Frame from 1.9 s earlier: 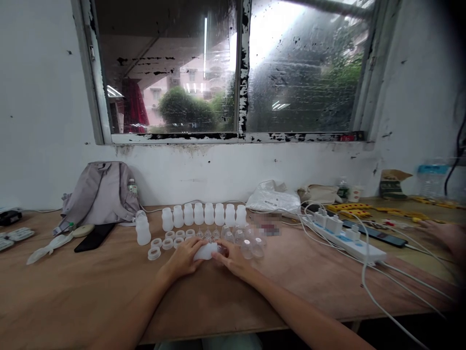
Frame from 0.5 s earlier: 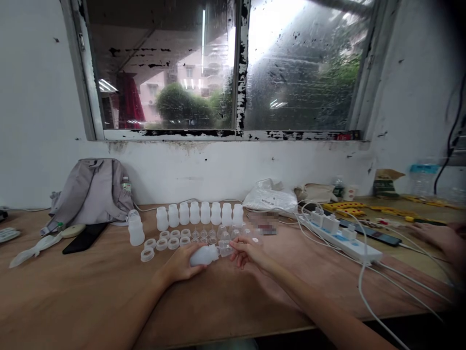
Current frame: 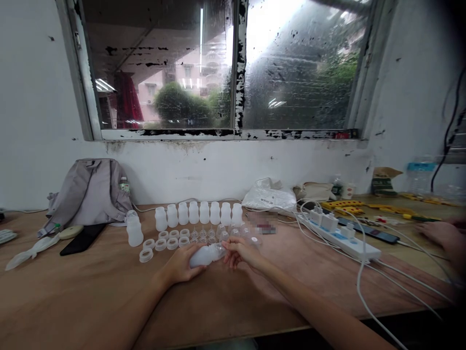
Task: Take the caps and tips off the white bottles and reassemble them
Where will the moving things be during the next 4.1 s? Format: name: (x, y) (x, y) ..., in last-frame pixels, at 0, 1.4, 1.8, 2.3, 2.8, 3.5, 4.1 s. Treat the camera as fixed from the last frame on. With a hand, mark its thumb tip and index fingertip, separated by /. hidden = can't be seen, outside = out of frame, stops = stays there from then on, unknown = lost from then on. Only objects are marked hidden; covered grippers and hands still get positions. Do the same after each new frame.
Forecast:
white baby bottle: (203, 257) (201, 247) (203, 253) (204, 256) (194, 253) (149, 227) (146, 225)
clear dome cap: (218, 251) (211, 237) (200, 232) (203, 233) (192, 229) (148, 210) (145, 209)
left hand: (205, 268)/(209, 246) (202, 254)/(203, 236) (206, 260)/(203, 241) (196, 233)/(201, 224) (197, 231)/(195, 218) (153, 208)/(147, 204) (148, 210)/(143, 205)
right hand: (221, 241)/(227, 248) (209, 225)/(219, 234) (196, 227)/(205, 228) (201, 232)/(207, 234) (193, 264)/(196, 252) (196, 253)/(195, 254) (197, 250)/(196, 254)

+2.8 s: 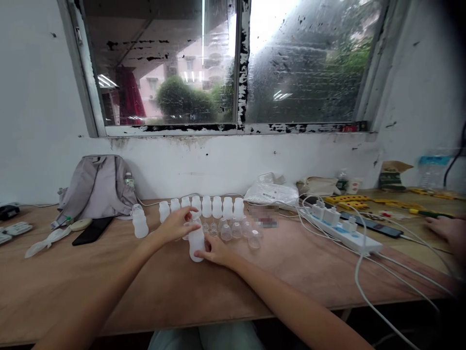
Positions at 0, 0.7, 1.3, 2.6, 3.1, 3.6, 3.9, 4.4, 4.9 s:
white baby bottle: (197, 243) (154, 220) (152, 219) stops
clear dome cap: (195, 221) (153, 204) (150, 203) stops
white screw ring: (188, 226) (188, 226) (188, 226) (188, 228) (198, 250) (199, 256) (197, 243) (209, 231) (208, 234)
clear silicone nipple: hidden (197, 242) (197, 242) (197, 242) (199, 245) (199, 244) (198, 240) (209, 229) (209, 231)
left hand: (199, 223)/(197, 212) (157, 202)/(152, 198) (153, 204)/(148, 200) (191, 237)/(189, 235) (203, 260)/(202, 244) (200, 251)/(199, 250) (196, 236)/(196, 238) (208, 225)/(210, 227) (207, 234)/(209, 231)
right hand: (197, 254)/(199, 243) (199, 244)/(198, 245) (200, 242)/(199, 245) (205, 241)/(204, 241) (209, 230)/(208, 238) (208, 231)/(208, 239) (205, 245)/(198, 237) (212, 228)/(212, 228) (212, 233)/(212, 230)

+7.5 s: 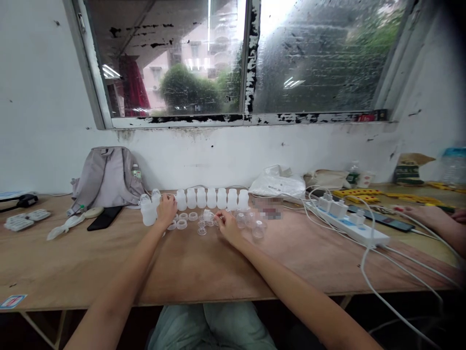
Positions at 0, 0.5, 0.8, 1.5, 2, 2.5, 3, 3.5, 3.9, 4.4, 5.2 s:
white baby bottle: (171, 203) (194, 230) (192, 235) (196, 233) (197, 233) (197, 234) (198, 233) (200, 232) (202, 228) (201, 227) (204, 233)
left hand: (177, 201)/(175, 199) (202, 221)/(201, 211) (204, 229)/(198, 212) (206, 234)/(200, 207) (208, 236)/(203, 211) (207, 235)/(204, 212) (208, 235)/(204, 213) (208, 237)/(206, 215) (209, 236)/(206, 221) (210, 235)/(209, 221) (215, 232)/(213, 227)
right hand: (216, 217)/(215, 219) (220, 213)/(217, 213) (219, 215)/(215, 214) (217, 216)/(214, 216) (217, 216)/(214, 217) (217, 215)/(215, 215) (216, 215)/(214, 215) (217, 214)/(220, 223) (214, 215)/(214, 217) (211, 222)/(206, 214) (209, 221)/(208, 217)

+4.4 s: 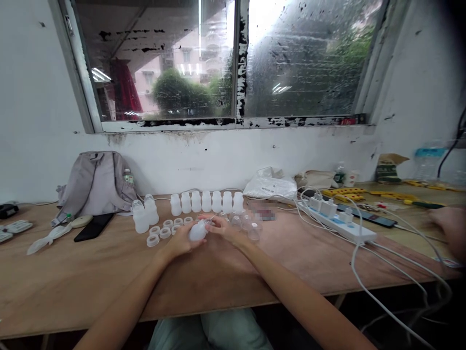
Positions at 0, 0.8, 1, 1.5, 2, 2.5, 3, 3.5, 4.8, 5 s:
white baby bottle: (197, 232) (200, 238) (203, 235) (201, 248) (207, 232) (207, 235) (205, 232) stops
clear dome cap: hidden (235, 223) (235, 223) (235, 223) (235, 223) (235, 223) (235, 223) (235, 221) (213, 216) (211, 216)
white screw ring: (203, 226) (205, 223) (208, 222) (208, 228) (212, 222) (212, 225) (209, 223) stops
left hand: (206, 240)/(204, 225) (211, 237)/(209, 231) (213, 235)/(210, 231) (213, 246)/(213, 240) (213, 238)/(210, 222) (213, 239)/(210, 223) (213, 237)/(207, 224) (215, 235)/(203, 223) (216, 234)/(208, 223) (215, 234)/(208, 224)
right hand: (207, 226)/(201, 218) (205, 225)/(203, 221) (205, 220)/(207, 223) (203, 224)/(196, 230) (203, 224)/(202, 224) (203, 225)/(201, 225) (202, 223)/(199, 221) (234, 220)/(236, 215) (214, 212)/(210, 210) (211, 214)/(209, 212)

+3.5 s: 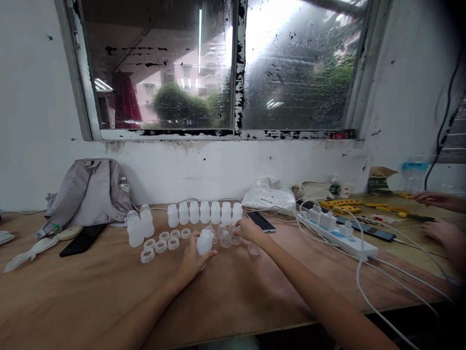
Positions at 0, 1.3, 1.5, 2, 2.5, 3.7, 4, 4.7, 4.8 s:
white baby bottle: (204, 244) (206, 242) (205, 244) (204, 246) (193, 255) (158, 220) stops
clear dome cap: (235, 234) (212, 229) (211, 229) (209, 231) (192, 236) hidden hidden (157, 207) (157, 207)
white screw ring: (208, 235) (210, 234) (209, 234) (207, 236) (192, 241) hidden hidden hidden hidden
left hand: (215, 250)/(201, 236) (215, 249)/(207, 236) (215, 249)/(206, 237) (209, 250)/(204, 237) (199, 260)/(192, 230) (157, 205)/(156, 204) (156, 205)/(157, 205) (182, 240)/(175, 234) (180, 242)/(175, 237)
right hand: (234, 233)/(235, 228) (214, 225)/(209, 222) (211, 227)/(208, 225) (211, 233)/(207, 224) (210, 237)/(209, 228) (206, 247)/(202, 243) (206, 250)/(201, 247) (202, 256)/(196, 246) (201, 257)/(196, 246)

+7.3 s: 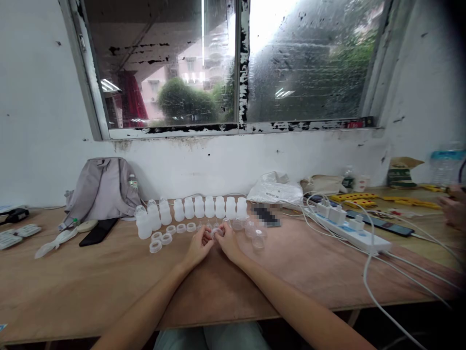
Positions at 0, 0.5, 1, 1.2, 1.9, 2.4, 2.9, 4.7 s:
white baby bottle: (179, 211) (180, 207) (188, 218) (192, 236) (204, 237) (203, 237) stops
left hand: (214, 241)/(213, 235) (183, 208)/(183, 202) (185, 204)/(187, 203) (196, 219)/(198, 218) (208, 234)/(206, 228) (209, 237)/(206, 229) (208, 235)/(206, 229) (207, 233)/(207, 230)

